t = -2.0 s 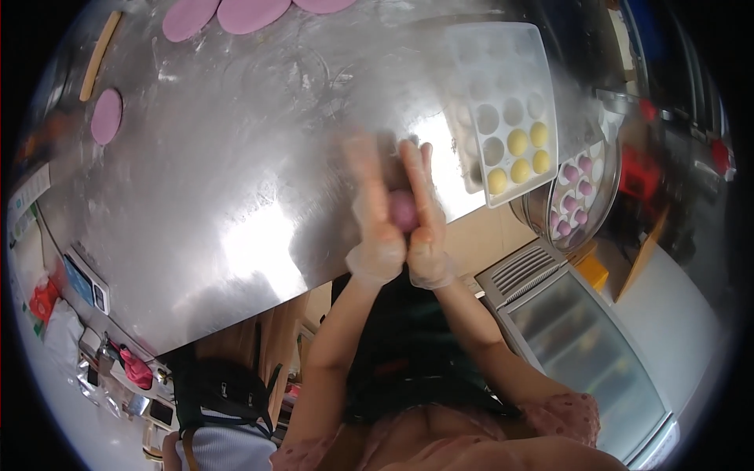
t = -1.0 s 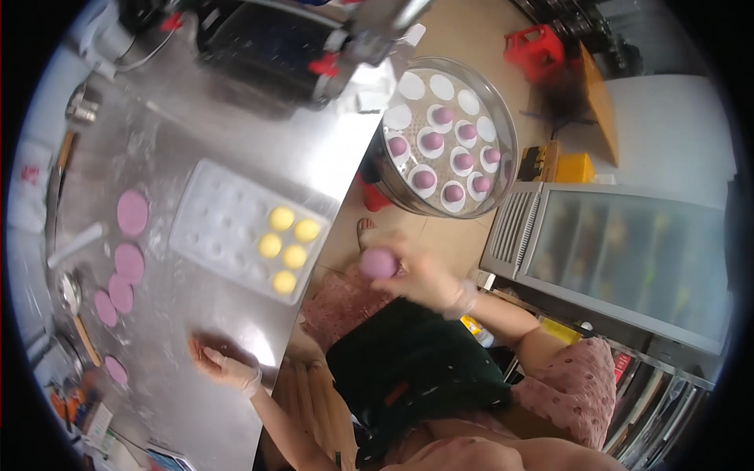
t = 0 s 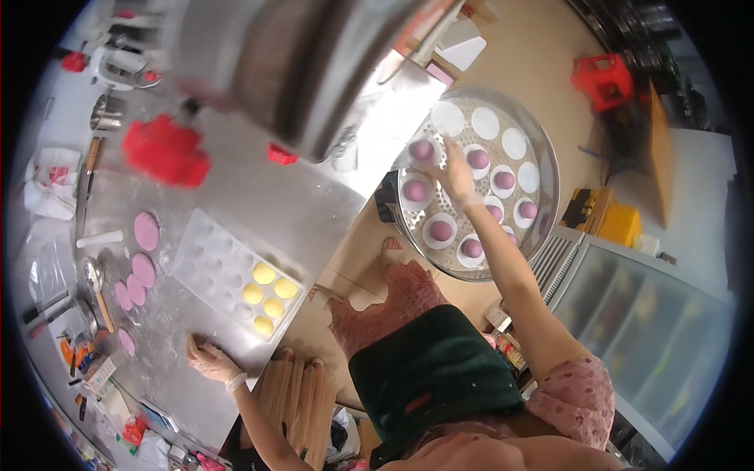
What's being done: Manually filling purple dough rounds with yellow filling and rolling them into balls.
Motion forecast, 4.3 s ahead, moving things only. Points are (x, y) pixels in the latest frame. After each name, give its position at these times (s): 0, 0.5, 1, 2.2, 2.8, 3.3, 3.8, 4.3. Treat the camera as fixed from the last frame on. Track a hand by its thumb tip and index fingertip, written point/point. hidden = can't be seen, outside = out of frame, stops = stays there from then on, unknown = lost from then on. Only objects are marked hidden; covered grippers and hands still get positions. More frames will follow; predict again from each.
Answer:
purple dough round: (125, 340) (125, 340) (125, 340) (193, 378) (187, 374) (169, 372) (138, 392) (138, 440)
yellow filling ball: (252, 293) (252, 293) (252, 293) (264, 284) (262, 277) (204, 321) (154, 384) (150, 429)
left hand: (203, 345)/(189, 337) (220, 331)/(199, 326) (149, 325)/(149, 325) (213, 361)/(214, 340) (208, 355)/(212, 330) (192, 351)/(194, 322) (173, 371)/(165, 339) (168, 419)/(165, 378)
right hand: (427, 164)/(442, 136) (335, 362)/(322, 343) (200, 359)/(194, 346) (286, 278)/(283, 263) (276, 268)/(280, 254) (231, 316)/(228, 290) (193, 371)/(158, 346) (198, 406)/(141, 388)

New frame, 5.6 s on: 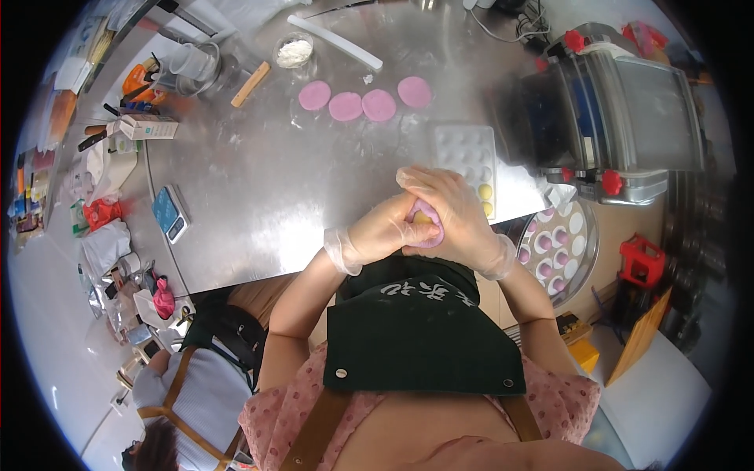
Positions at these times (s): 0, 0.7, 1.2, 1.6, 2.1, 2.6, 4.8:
purple dough round: (425, 223) (424, 214) (426, 207) (428, 207) (417, 202) (415, 199) (418, 194)
yellow filling ball: (422, 219) (426, 211) (430, 204) (433, 209) hidden hidden hidden
left hand: (436, 233)/(441, 210) (437, 219)/(437, 191) (434, 209)/(441, 186) (411, 180)/(443, 148) (419, 178)/(430, 149) (406, 157)/(433, 145) (374, 174)/(417, 139)
right hand: (409, 240)/(406, 191) (412, 214)/(429, 182) (414, 213)/(416, 172) (397, 234)/(413, 179) (391, 210)/(402, 155) (394, 232)/(392, 181) (403, 194)/(408, 156)

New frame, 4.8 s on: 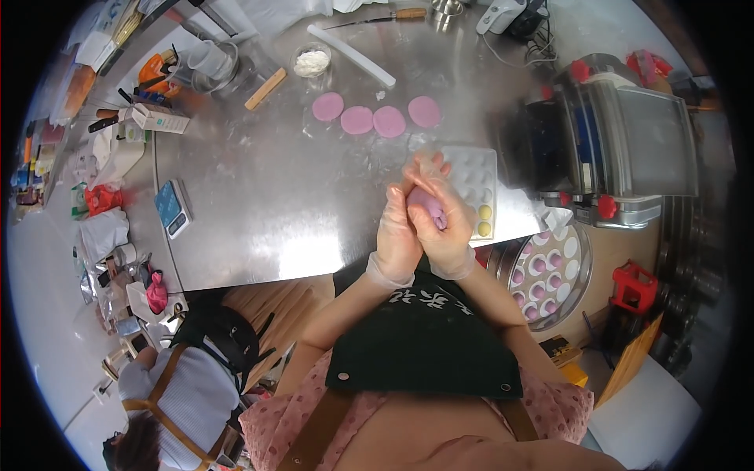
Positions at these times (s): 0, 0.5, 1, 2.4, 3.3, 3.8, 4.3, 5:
purple dough round: (425, 208) (415, 214) (416, 216) (413, 207) (411, 206) (410, 208) (415, 213) (411, 206)
left hand: (386, 185)/(428, 156) (380, 172)/(442, 163) (369, 191)/(421, 153) (369, 166)/(437, 175) (369, 184)/(422, 170) (376, 183)/(414, 156) (381, 174)/(431, 160) (365, 174)/(428, 160)
right hand: (412, 207)/(419, 172) (398, 231)/(408, 176) (412, 214)/(417, 174) (410, 230)/(421, 201) (417, 212)/(428, 194) (401, 214)/(404, 173) (403, 211)/(407, 169) (411, 227)/(418, 202)

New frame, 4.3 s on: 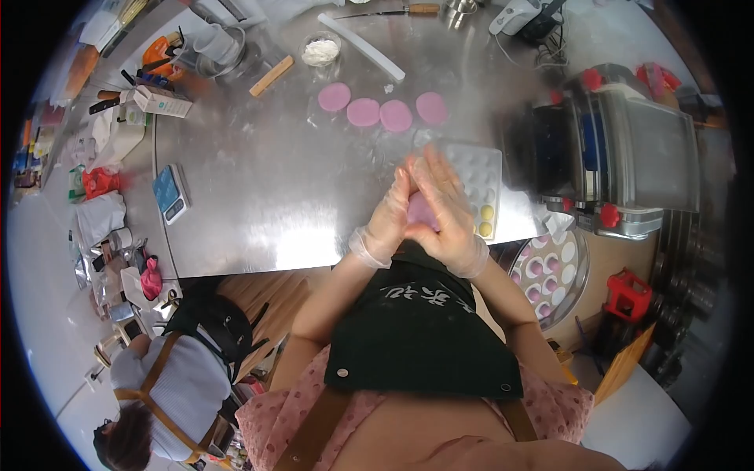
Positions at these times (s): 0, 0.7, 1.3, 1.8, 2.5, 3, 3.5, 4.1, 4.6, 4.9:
purple dough round: (421, 211) (416, 203) (412, 204) (419, 204) (419, 202) (415, 204) (417, 210) (423, 221) (450, 228) (455, 239)
left hand: (389, 169)/(438, 158) (372, 169)/(436, 157) unknown
right hand: (409, 208)/(416, 166) (416, 224)/(425, 200) (420, 210)/(434, 192) (426, 222)/(430, 208) (415, 233)/(419, 210) (400, 215)/(420, 166) (398, 230)/(421, 171) (422, 216)/(430, 171) (447, 226)/(459, 181) (449, 237)/(471, 200)

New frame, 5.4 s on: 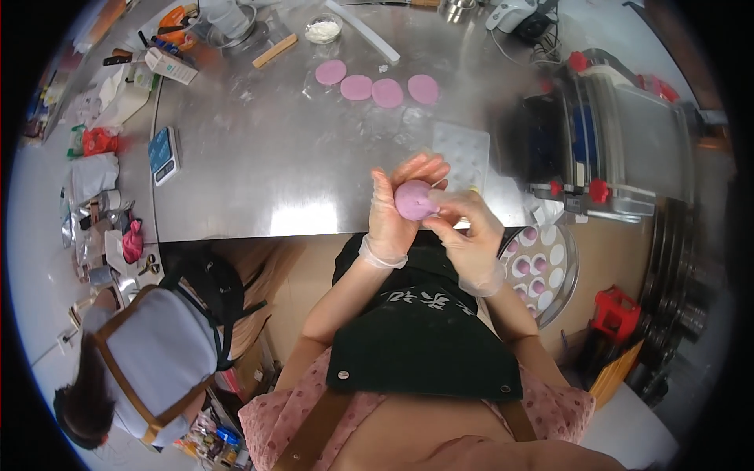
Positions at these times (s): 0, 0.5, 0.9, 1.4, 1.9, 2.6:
purple dough round: (413, 200) (358, 225) (366, 240) (379, 223) stops
left hand: (364, 172)/(424, 155) (317, 224)/(367, 176) (326, 212)/(386, 199) (347, 200)/(392, 190) (355, 203)/(391, 190) (354, 201)/(390, 196)
right hand: (429, 219)/(437, 199) (374, 235)/(381, 228) (376, 242)/(394, 228) (386, 225)/(400, 212) (382, 229)/(391, 216) (364, 239)/(382, 189)

